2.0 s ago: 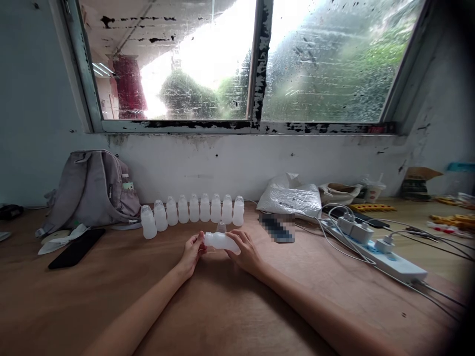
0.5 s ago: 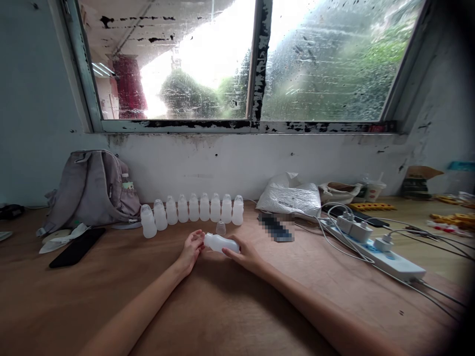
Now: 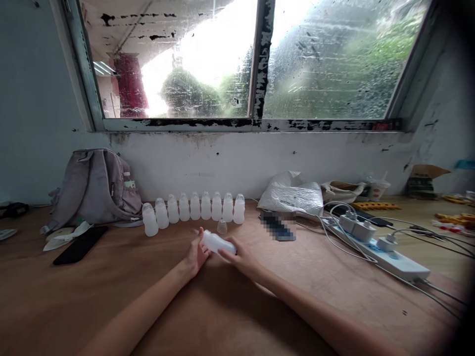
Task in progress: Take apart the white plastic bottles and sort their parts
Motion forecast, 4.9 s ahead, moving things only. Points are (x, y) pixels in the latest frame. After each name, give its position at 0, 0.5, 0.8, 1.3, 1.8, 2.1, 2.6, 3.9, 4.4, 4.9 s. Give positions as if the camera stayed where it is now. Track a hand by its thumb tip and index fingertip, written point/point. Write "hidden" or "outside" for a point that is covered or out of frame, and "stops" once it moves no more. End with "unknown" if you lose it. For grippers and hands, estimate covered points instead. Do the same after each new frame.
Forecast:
white plastic bottle body: (221, 245) (217, 263) (213, 240) (196, 234) (200, 236) (202, 237) (203, 238) (204, 239) (252, 213) (250, 217)
clear bottle cap: (222, 226) (222, 226) (222, 226) (221, 227) (222, 212) (216, 215) (214, 219) (207, 215) (255, 195) (252, 202)
white screw ring: (206, 236) (203, 251) (208, 224) (197, 218) (206, 222) (208, 223) (211, 225) (206, 222) (254, 201) (252, 207)
clear silicone nipple: (198, 231) (193, 243) (206, 216) (198, 211) (208, 215) (212, 216) hidden hidden hidden hidden
left hand: (203, 229)/(210, 232) (207, 239)/(208, 242) (211, 233)/(211, 229) (198, 228)/(195, 223) (199, 230)/(200, 226) (202, 231)/(203, 227) (204, 232)/(205, 228) (205, 233)/(203, 225) (205, 234)/(202, 227) (206, 235)/(203, 229)
right hand: (222, 251)/(221, 246) (217, 253)/(217, 262) (218, 241)/(213, 241) (217, 222)/(223, 221) (223, 208)/(221, 204) (219, 213)/(216, 207) (216, 213)/(214, 210) (206, 223)/(204, 211) (246, 200)/(253, 190) (246, 208)/(252, 197)

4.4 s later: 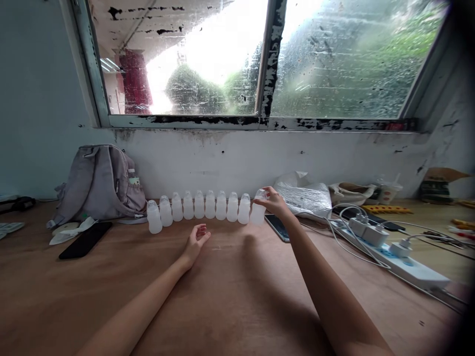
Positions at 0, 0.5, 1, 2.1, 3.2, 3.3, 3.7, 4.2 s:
left hand: (209, 232)/(206, 226) (210, 234)/(208, 228) (212, 237)/(210, 230) (221, 253)/(224, 248) stops
right hand: (253, 199)/(259, 189) (252, 207)/(258, 197) (254, 198)/(262, 189) (259, 232)/(260, 232) (273, 225)/(289, 222) (272, 225)/(287, 222) (272, 226)/(287, 222) (277, 230)/(287, 220)

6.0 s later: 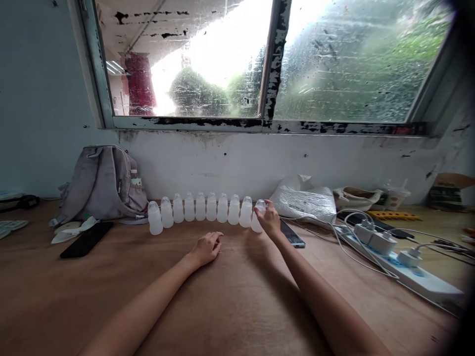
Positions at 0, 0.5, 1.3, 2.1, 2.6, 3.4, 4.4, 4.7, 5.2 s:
white plastic bottle body: (258, 220) (216, 248) (218, 246) (201, 232) (218, 245) (214, 247) (208, 228) (213, 222) (263, 206)
clear bottle cap: (260, 205) (227, 221) (229, 218) hidden hidden hidden hidden hidden (243, 233)
white screw ring: (260, 209) (222, 229) (225, 225) (211, 229) (221, 227) (221, 225) (223, 242) stops
clear silicone nipple: hidden hidden hidden (218, 226) (223, 217) (224, 216) (225, 235) stops
left hand: (220, 244)/(225, 237) (231, 232)/(229, 229) (224, 226)/(232, 236) (215, 238)/(208, 229) (233, 239)/(229, 227) (220, 238)/(227, 239) (210, 226)/(212, 221) (213, 223)/(211, 211) (226, 248)/(224, 232)
right hand: (256, 206)/(266, 199) (224, 224)/(225, 220) (229, 215)/(227, 216) unknown

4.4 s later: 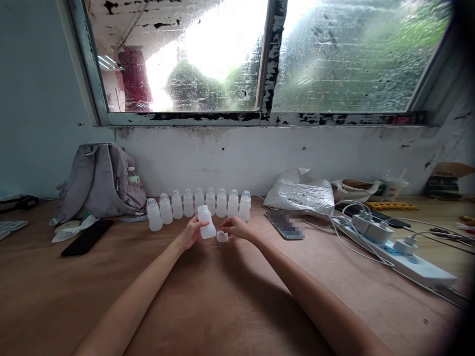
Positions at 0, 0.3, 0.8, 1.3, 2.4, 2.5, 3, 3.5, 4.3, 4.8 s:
white plastic bottle body: (206, 223) (211, 217) (262, 200) (259, 211) (255, 210) stops
white screw ring: (222, 236) (222, 237) (223, 236) (219, 240) (209, 233) (210, 232) (213, 230) stops
clear silicone nipple: (223, 229) (222, 232) (223, 230) (219, 235) (206, 231) (205, 231) (183, 226) stops
left hand: (209, 221)/(210, 217) (211, 219)/(210, 206) (225, 242)/(223, 227) (222, 238)/(221, 233) (208, 229)/(212, 229) (206, 228)/(209, 226) (183, 224)/(183, 223) (186, 225)/(184, 224) (184, 226)/(183, 223) (193, 217)/(192, 213)
right hand: (221, 229)/(221, 229) (217, 224)/(213, 219) (254, 206)/(263, 200) (256, 219)/(259, 209) (209, 239)/(208, 227) (210, 239)/(208, 226) (216, 233)/(214, 226) (218, 231)/(214, 228) (242, 213)/(237, 208) (242, 199)/(245, 192)

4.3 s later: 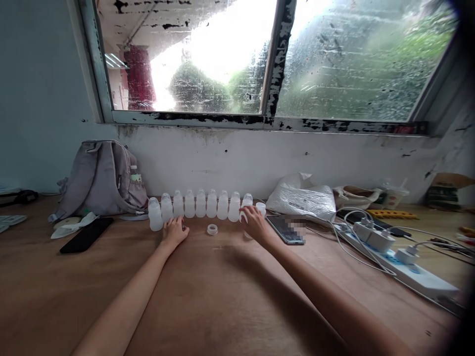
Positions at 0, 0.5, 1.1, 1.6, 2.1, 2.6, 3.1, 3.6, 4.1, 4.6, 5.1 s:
white plastic bottle body: (247, 205) (245, 213) (223, 236) (215, 243) (213, 239) (221, 244) (219, 246) (216, 245) (213, 238) (207, 224) (218, 221)
clear bottle cap: (248, 197) (249, 199) (226, 210) (245, 203) (242, 230) stops
white screw ring: (247, 202) (247, 204) (224, 217) (221, 225) (213, 221) (219, 227) (222, 225) (224, 221) (228, 214) (226, 245) (226, 245)
clear silicone nipple: hidden hidden hidden (223, 217) (214, 214) (219, 215) (225, 213) (228, 213) (231, 208) (226, 240) (226, 240)
left hand: (185, 227)/(184, 223) (194, 218)/(194, 213) (232, 230)/(229, 231) (222, 234)/(225, 237) (217, 228)/(221, 232) (232, 235)/(229, 232) (222, 237)/(230, 237) (219, 242)/(229, 243) (215, 227)/(225, 233) (212, 226)/(205, 215) (217, 228)/(207, 210)
right hand: (244, 216)/(239, 211) (244, 201)/(247, 194) (228, 205)/(224, 204) (240, 200)/(240, 198) (240, 229)/(239, 224) (210, 217)/(210, 218) (219, 214)/(211, 215) (236, 199)/(230, 207) (233, 202)/(231, 204) (222, 234)/(224, 232) (229, 208)/(227, 209)

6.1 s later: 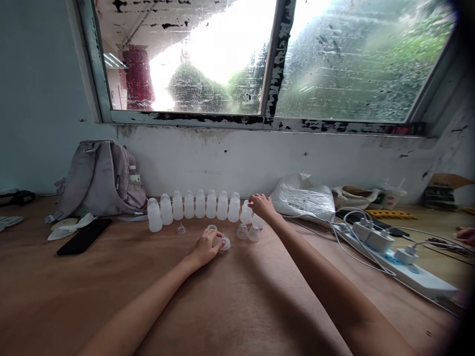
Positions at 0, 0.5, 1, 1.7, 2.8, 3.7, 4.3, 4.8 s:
white screw ring: (224, 244) (210, 229) (212, 230) (221, 225) (222, 229) stops
clear silicone nipple: (224, 238) (207, 229) (208, 230) (201, 222) (187, 229) (187, 229) (187, 229) hidden
left hand: (224, 243)/(225, 239) (209, 227)/(210, 227) (210, 229)/(212, 230) (201, 226)/(201, 220) (188, 229)/(185, 226) (191, 229)/(185, 219) (190, 226)/(187, 218) (200, 228)/(202, 222)
right hand: (250, 203)/(249, 203) (212, 235)/(210, 224) (212, 235)/(212, 231) (220, 230)/(219, 221) (221, 233)/(221, 226) (242, 231)/(238, 225) (241, 213)/(240, 212) (234, 203)/(236, 194)

